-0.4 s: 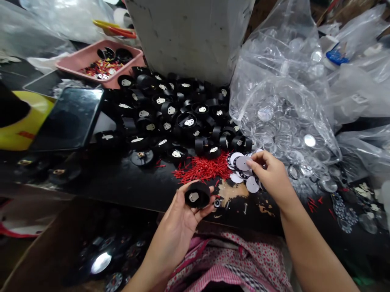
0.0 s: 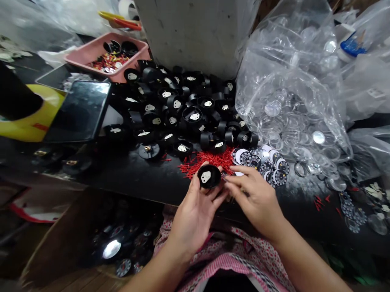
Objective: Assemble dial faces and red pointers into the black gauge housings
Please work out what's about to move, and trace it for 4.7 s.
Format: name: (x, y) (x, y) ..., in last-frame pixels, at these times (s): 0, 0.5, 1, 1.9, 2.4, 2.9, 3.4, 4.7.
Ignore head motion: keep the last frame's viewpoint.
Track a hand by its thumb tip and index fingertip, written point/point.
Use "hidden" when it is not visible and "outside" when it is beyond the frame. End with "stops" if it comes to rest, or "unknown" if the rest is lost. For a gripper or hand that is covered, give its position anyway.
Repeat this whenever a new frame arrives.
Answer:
black gauge housing: (209, 176) (216, 181) (217, 189) (188, 193) (185, 192) (209, 184) (209, 187) (210, 187)
round dial face: (239, 167) (220, 182) (221, 190) (195, 193) (192, 191) (214, 183) (215, 187) (214, 188)
left hand: (195, 173)/(208, 163) (211, 180)/(214, 165) (222, 193)/(223, 179) (193, 191)/(198, 181) (186, 188)/(192, 176) (213, 188)/(214, 175) (213, 191)/(214, 179) (214, 190)/(216, 181)
right hand: (233, 182)/(227, 179) (226, 176)/(226, 179) (223, 185)/(230, 183) (213, 189)/(215, 191) (214, 191)/(218, 197) (218, 189)/(220, 196) (220, 192)/(222, 202) (221, 193)/(218, 196)

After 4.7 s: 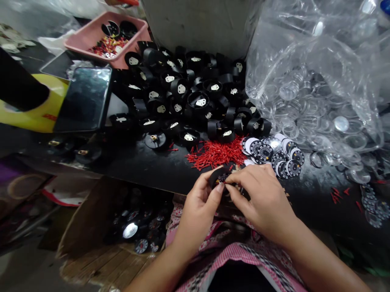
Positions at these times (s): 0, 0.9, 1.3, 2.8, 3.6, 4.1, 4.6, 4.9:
black gauge housing: (221, 177) (217, 174) (221, 176) (225, 173) (233, 168) (234, 185) (132, 216) hidden
round dial face: (223, 178) (217, 173) (224, 177) hidden (234, 168) hidden hidden hidden
red pointer: (223, 183) (219, 183) (225, 182) hidden (235, 167) hidden hidden hidden
clear gauge cover: hidden hidden hidden hidden (235, 165) (235, 187) hidden hidden
left hand: (224, 180)/(225, 171) (215, 176)/(211, 161) (224, 182)/(223, 169) (225, 179)/(224, 168) (219, 162)/(234, 163) (239, 185)/(240, 167) (149, 206)/(144, 187) (165, 142)/(150, 127)
right hand: (231, 183)/(227, 186) (229, 182)/(228, 188) (230, 183)/(232, 190) (232, 176)/(233, 182) (248, 168)/(242, 161) (236, 156)/(238, 177) (214, 181)/(211, 186) (216, 188)/(214, 196)

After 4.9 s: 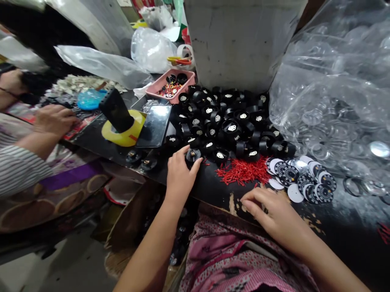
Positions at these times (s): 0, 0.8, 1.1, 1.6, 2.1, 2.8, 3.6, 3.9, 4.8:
black gauge housing: (193, 157) (244, 196) (243, 197) (251, 191) (252, 205) (231, 194) (218, 192) (224, 192) (242, 187)
round dial face: hidden (287, 168) (286, 170) (254, 191) (254, 207) (231, 194) (218, 191) (225, 192) (243, 186)
left hand: (201, 158)/(191, 146) (238, 191)/(244, 185) (235, 188)/(246, 188) (245, 190)/(248, 178) (255, 208)/(257, 195) (233, 193)/(236, 188) (218, 190)/(221, 184) (223, 191)/(226, 184) (241, 189)/(240, 178)
right hand: (244, 201)/(242, 209) (283, 178)/(285, 163) (292, 173)/(295, 172) (260, 185)/(259, 184) (262, 203)/(259, 197) (261, 190)/(261, 193) (243, 185)/(242, 185) (247, 188)/(248, 190) (251, 192)/(250, 197)

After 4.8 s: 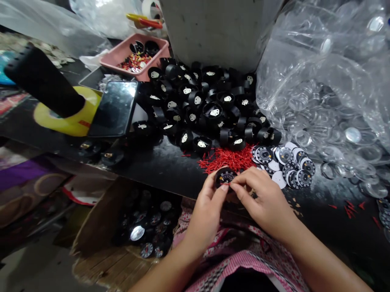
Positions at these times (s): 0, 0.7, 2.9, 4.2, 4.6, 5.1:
black gauge housing: (225, 178) (226, 185) (267, 214) hidden hidden hidden
black gauge housing: (185, 139) (185, 139) hidden (214, 178) (219, 182) (235, 186)
round dial face: hidden hidden hidden (259, 153) (271, 161) (259, 175)
left hand: (224, 181)/(223, 169) (228, 189)/(229, 176) (278, 219)/(277, 188) (214, 174)/(212, 166) (214, 172)/(222, 171) (230, 179)/(236, 168)
right hand: (235, 184)/(234, 189) (235, 189)/(243, 201) unknown

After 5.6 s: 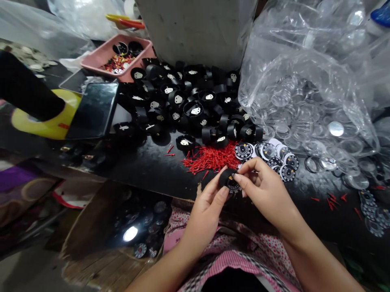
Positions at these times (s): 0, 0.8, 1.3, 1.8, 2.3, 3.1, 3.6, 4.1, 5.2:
black gauge housing: (230, 181) (229, 188) (193, 187) (201, 180) (203, 177) (220, 181) (223, 185) (224, 179) (225, 184)
round dial face: (233, 183) (208, 185) (194, 187) (201, 180) (204, 176) (223, 183) (226, 186) hidden hidden
red pointer: hidden hidden hidden (218, 177) (222, 183) (223, 187) (226, 189) hidden hidden
right hand: (235, 176)/(239, 175) (237, 186)/(237, 189) (226, 176)/(227, 180) (221, 179)/(221, 181) (226, 184)/(228, 190) (230, 187)/(231, 196) (229, 191)/(236, 204) (229, 180)/(228, 185) (234, 179)/(223, 172)

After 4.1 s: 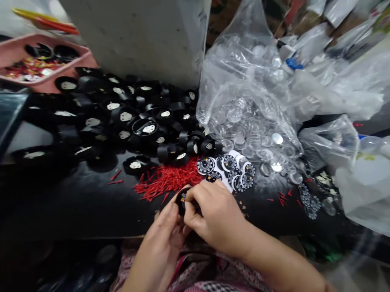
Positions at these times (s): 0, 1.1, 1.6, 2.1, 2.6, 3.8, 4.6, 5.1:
black gauge housing: (186, 201) (185, 207) (191, 220) hidden hidden hidden hidden hidden
black gauge housing: (136, 165) (136, 165) (136, 165) (136, 165) (177, 207) (197, 197) (171, 222) (144, 218)
round dial face: (213, 178) (213, 178) (213, 178) (213, 178) (213, 178) (198, 202) (171, 226) (140, 221)
clear gauge cover: hidden (186, 209) (192, 224) hidden hidden hidden hidden hidden
left hand: (181, 203)/(188, 194) (190, 205)/(193, 187) (196, 223)/(197, 195) (100, 220)/(100, 197) (173, 221)/(168, 188) (186, 198)/(195, 188) (171, 225)/(173, 208) (135, 222)/(142, 207)
right hand: (190, 202)/(190, 207) (193, 200)/(182, 194) (189, 195)/(194, 209) (167, 224)/(163, 226) (186, 200)/(187, 209) (209, 189)/(209, 192) (183, 212)/(177, 209) (166, 204)/(171, 205)

